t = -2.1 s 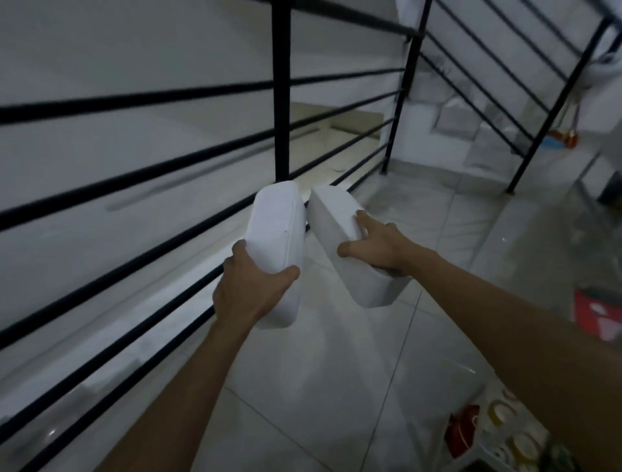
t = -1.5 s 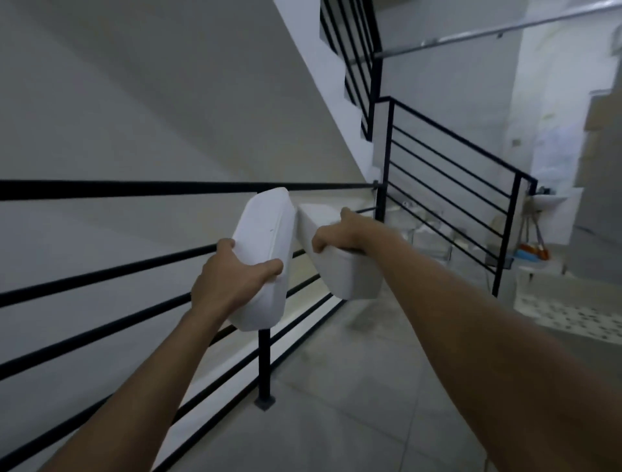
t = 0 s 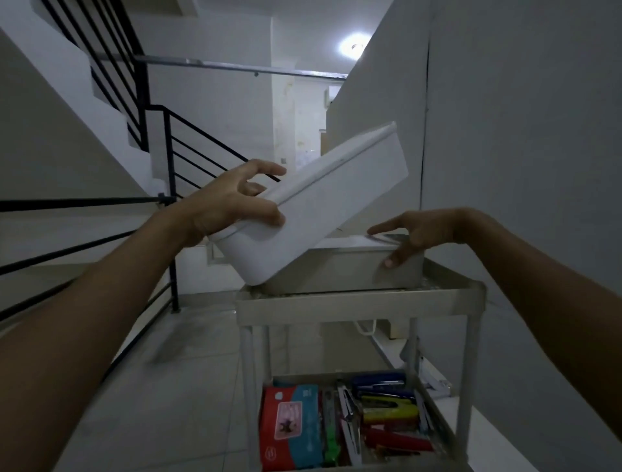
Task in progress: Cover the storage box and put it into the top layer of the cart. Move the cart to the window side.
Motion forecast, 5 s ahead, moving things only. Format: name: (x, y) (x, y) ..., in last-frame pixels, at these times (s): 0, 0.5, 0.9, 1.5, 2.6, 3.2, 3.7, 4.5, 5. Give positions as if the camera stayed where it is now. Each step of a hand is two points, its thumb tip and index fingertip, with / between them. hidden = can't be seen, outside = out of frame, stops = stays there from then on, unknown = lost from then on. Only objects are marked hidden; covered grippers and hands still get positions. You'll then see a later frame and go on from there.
white lidded storage box: (311, 202) (351, 247) (348, 263) (352, 266) (342, 262) hidden hidden hidden hidden
white lidded storage box: (345, 265) (384, 281) hidden hidden hidden hidden hidden hidden hidden
white tiered cart with stationery: (355, 380) (355, 380) (355, 380) (355, 380) (355, 380) (354, 469) (355, 471) (310, 433) (306, 432)
left hand: (280, 218)/(289, 174) (322, 257)/(348, 218) (328, 276)/(348, 243) (358, 275)/(341, 241) outside/(251, 448) outside outside outside outside/(267, 463)
right hand: (384, 260)/(368, 230) (434, 253)/(418, 249) (443, 210)/(414, 239) (431, 246)/(415, 238) outside/(424, 441) outside outside outside outside

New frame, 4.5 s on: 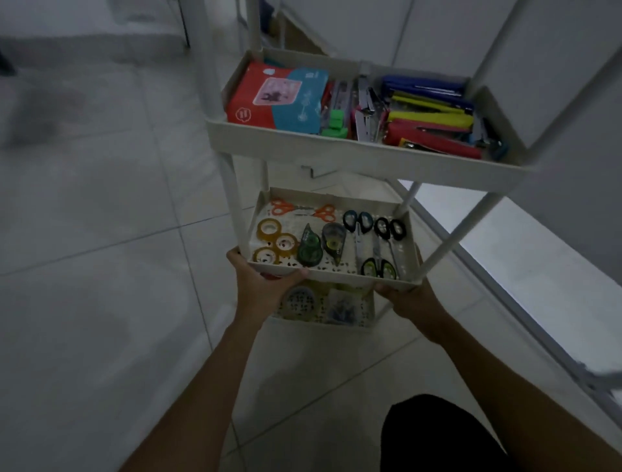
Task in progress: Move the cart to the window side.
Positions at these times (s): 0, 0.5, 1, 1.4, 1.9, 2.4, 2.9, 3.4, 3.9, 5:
white tiered cart with stationery: (345, 170) (329, 173) (347, 128) (358, 110) (357, 104) (348, 114) (372, 144) (395, 151) (419, 155) (462, 162)
left hand: (304, 270)/(257, 248) (293, 247)/(253, 223) (306, 207)/(272, 184) (315, 188)/(287, 165) (306, 189)/(285, 166) (305, 186)/(288, 158) (327, 202)/(311, 172) (342, 208)/(329, 176) (364, 212)/(349, 180) (408, 202)/(396, 172)
right hand: (378, 289)/(392, 249) (358, 275)/(385, 251) (361, 242)/(386, 229) (366, 225)/(390, 217) (363, 220)/(391, 205) (363, 222)/(388, 215) (393, 239)/(418, 234) (406, 251)/(435, 247) (429, 255)/(456, 251) (474, 241)/(498, 241)

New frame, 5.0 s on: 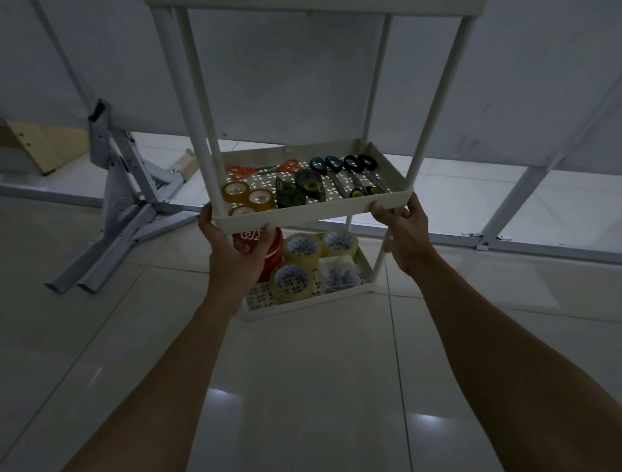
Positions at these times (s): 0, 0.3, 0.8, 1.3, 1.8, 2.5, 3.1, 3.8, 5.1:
white tiered cart with stationery: (306, 126) (306, 131) (317, 99) (317, 99) (317, 99) (310, 189) (309, 193) (313, 187) (322, 183)
left hand: (273, 225)/(221, 200) (273, 222)/(222, 199) (288, 272)/(239, 231) (313, 344)/(261, 281) (305, 326)/(239, 296) (291, 316)/(237, 299) (276, 283)/(229, 271) (284, 289)/(244, 273) (305, 272)/(257, 263)
right hand: (370, 210)/(383, 192) (368, 206)/(381, 190) (392, 229)/(402, 224) (384, 297)/(388, 278) (361, 308)/(384, 281) (357, 295)/(369, 271) (344, 303)/(360, 290) (344, 282)/(365, 275) (338, 307)/(380, 282)

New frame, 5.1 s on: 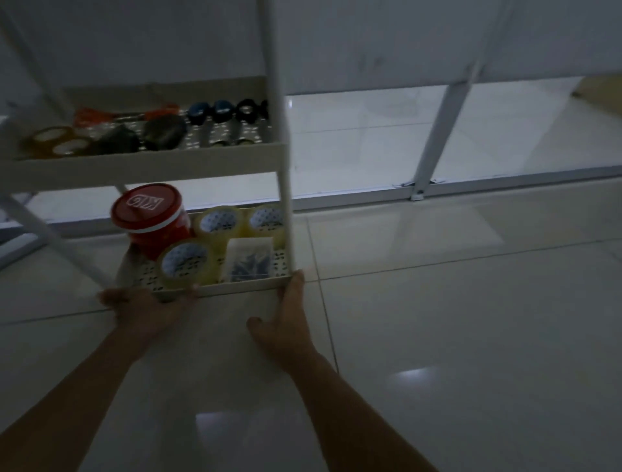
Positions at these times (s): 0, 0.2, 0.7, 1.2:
white tiered cart with stationery: (165, 146) (183, 142) (181, 146) (132, 153)
left hand: (203, 279)/(143, 280) (200, 280)/(113, 282) (203, 276)/(122, 288) (191, 295)/(111, 290)
right hand: (248, 317)/(303, 268) (258, 316)/(304, 274) (258, 296)/(308, 261) (222, 323)/(271, 279)

